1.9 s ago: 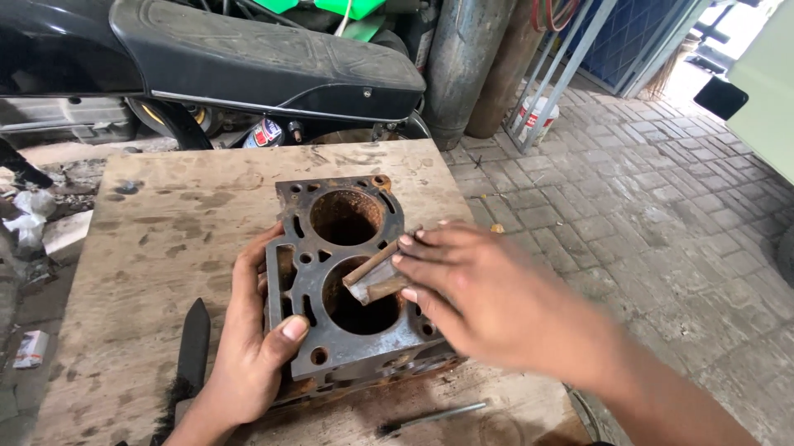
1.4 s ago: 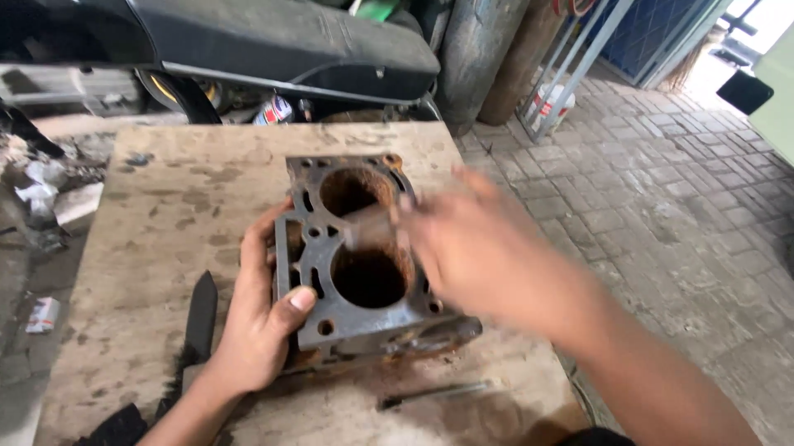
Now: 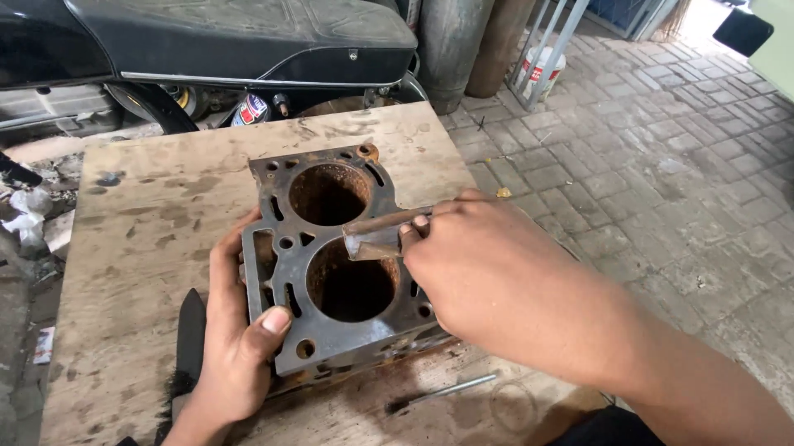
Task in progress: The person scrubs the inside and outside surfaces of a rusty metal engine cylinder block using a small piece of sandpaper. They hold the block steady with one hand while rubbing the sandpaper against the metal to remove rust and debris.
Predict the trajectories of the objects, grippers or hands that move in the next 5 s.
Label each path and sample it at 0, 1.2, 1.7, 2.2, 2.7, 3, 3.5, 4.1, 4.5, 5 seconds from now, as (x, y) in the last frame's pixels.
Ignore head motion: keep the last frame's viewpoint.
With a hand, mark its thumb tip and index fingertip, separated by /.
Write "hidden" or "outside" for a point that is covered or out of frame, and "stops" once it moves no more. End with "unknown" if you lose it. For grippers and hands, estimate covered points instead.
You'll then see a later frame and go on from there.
worn brown folded sandpaper: (377, 237) (341, 244) (318, 233) (313, 206) (271, 251) (298, 260) (302, 237) (274, 250) (267, 253) (393, 190)
left hand: (278, 298)/(261, 213) (273, 306)/(253, 216) (270, 303)/(253, 213) (267, 305)/(253, 214) (268, 309)/(251, 217) (261, 310)/(247, 214) stops
right hand: (446, 265)/(441, 275) (388, 262)/(401, 272) (345, 249)/(374, 260) (367, 225)/(362, 228) (317, 278)/(301, 261) (338, 286)/(344, 276) (338, 269)/(331, 251) (336, 274)/(311, 230) (314, 288)/(293, 226) (394, 227)/(438, 239)

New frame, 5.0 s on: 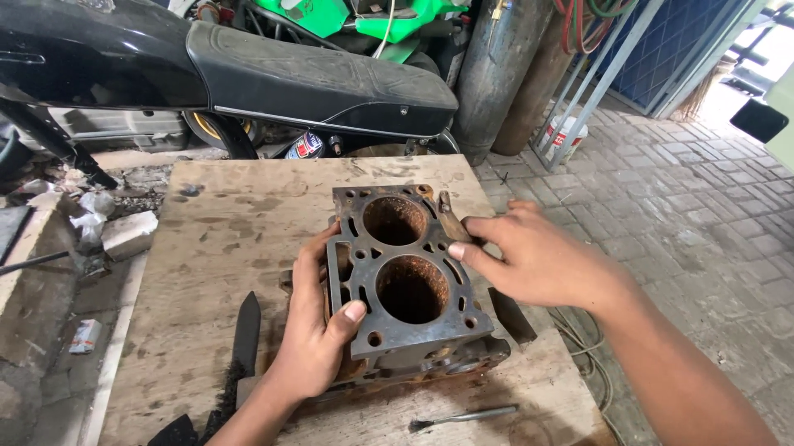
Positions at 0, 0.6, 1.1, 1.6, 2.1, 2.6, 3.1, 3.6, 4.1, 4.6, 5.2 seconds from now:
worn brown folded sandpaper: (452, 223) (472, 240) (452, 292) (461, 280) (469, 279) (442, 252) (425, 235) (447, 258) (467, 278) (459, 265) (457, 278)
right hand: (451, 252)/(485, 267) (465, 258)/(469, 241) (464, 301)/(457, 276) (453, 299)/(453, 288) (457, 289)/(448, 296) (435, 259)/(431, 265) (423, 243)/(410, 238) (444, 265)/(453, 285) (463, 290)/(443, 295) (454, 270)/(437, 280) (459, 290)/(439, 295)

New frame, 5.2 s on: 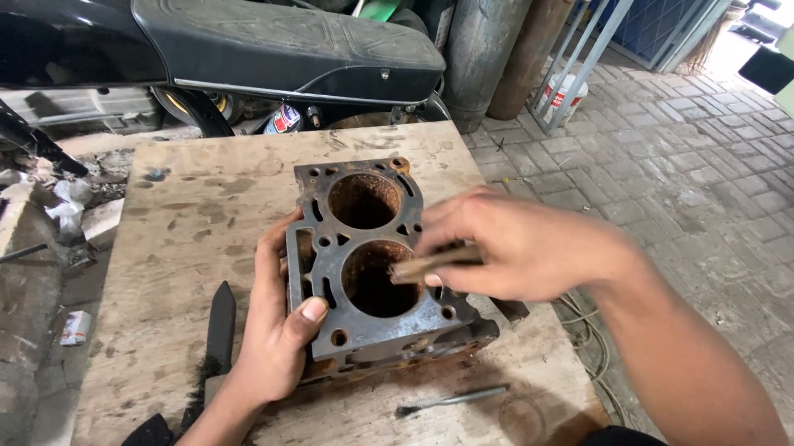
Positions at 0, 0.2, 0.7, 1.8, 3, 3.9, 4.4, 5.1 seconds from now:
worn brown folded sandpaper: (431, 265) (410, 232) (429, 258) (421, 236) (425, 237) (429, 240) (420, 222) (375, 215)
right hand: (432, 279)/(411, 284) (405, 246)/(401, 249) (426, 278)/(438, 286) (414, 251)/(412, 262) (416, 258)/(410, 266) (423, 261)/(429, 268) (410, 238)/(419, 249) (370, 238)/(370, 229)

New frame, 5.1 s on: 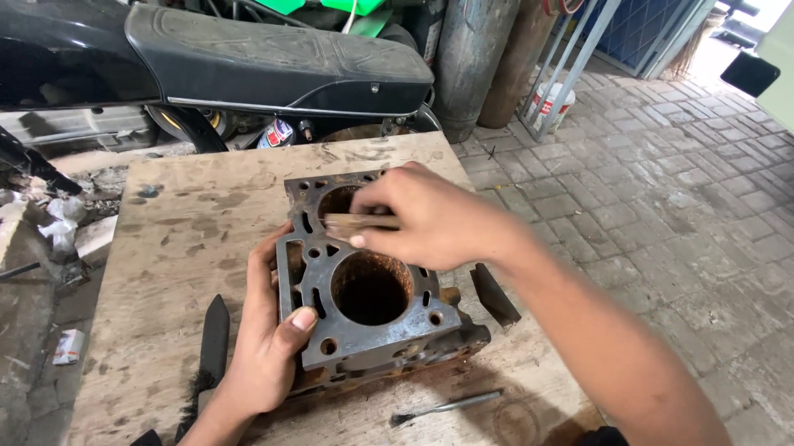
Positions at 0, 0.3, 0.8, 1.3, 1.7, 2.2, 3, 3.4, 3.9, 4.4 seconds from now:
worn brown folded sandpaper: (360, 224) (376, 226) (364, 230) (340, 236) (341, 221) (342, 246) (319, 222) (301, 255) (307, 220) (317, 238)
right hand: (354, 247)/(355, 238) (372, 246)/(380, 251) (354, 249)/(348, 248) (335, 251)/(340, 254) (324, 232)/(357, 257) (339, 260)/(346, 263) (316, 237)/(325, 245) (294, 267)/(312, 279) (308, 230)/(299, 225) (343, 232)/(316, 228)

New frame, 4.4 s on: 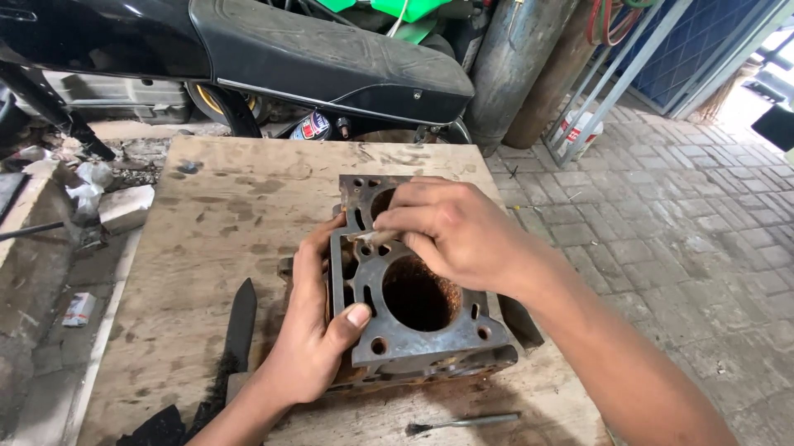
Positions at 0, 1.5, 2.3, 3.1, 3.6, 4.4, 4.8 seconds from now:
worn brown folded sandpaper: (375, 237) (344, 248) (353, 256) (350, 268) outside outside outside
left hand: (360, 301)/(344, 221) (361, 299)/(347, 224) (361, 301)/(345, 224) (359, 302)/(342, 224) outside outside outside
right hand: (401, 233)/(375, 227) (394, 249)/(346, 241) (398, 252)/(350, 242) (394, 254)/(360, 242) outside (396, 445)/(403, 438) outside/(383, 445)

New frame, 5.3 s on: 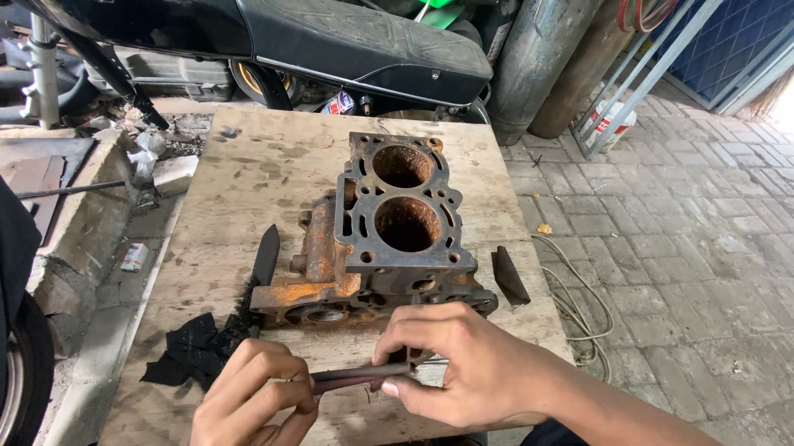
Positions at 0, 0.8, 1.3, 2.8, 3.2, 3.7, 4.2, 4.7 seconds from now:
dark maroon sandpaper: (357, 374) (391, 347) (403, 315) (417, 316) (451, 268) (358, 273) (353, 224) (357, 199)
left hand: (323, 378)/(309, 402) (371, 353)/(365, 362) (396, 356)/(392, 347) (393, 331)/(387, 324) (319, 282)/(321, 269) (369, 289)/(344, 173) (366, 293)/(332, 170) (378, 293)/(329, 171)
right hand: (387, 389)/(381, 367) (397, 358)/(406, 334) (415, 322)/(405, 286) (404, 329)/(404, 316) (445, 267)/(434, 247) (346, 328)/(358, 250) (336, 288)/(338, 197) (341, 235)/(357, 178)

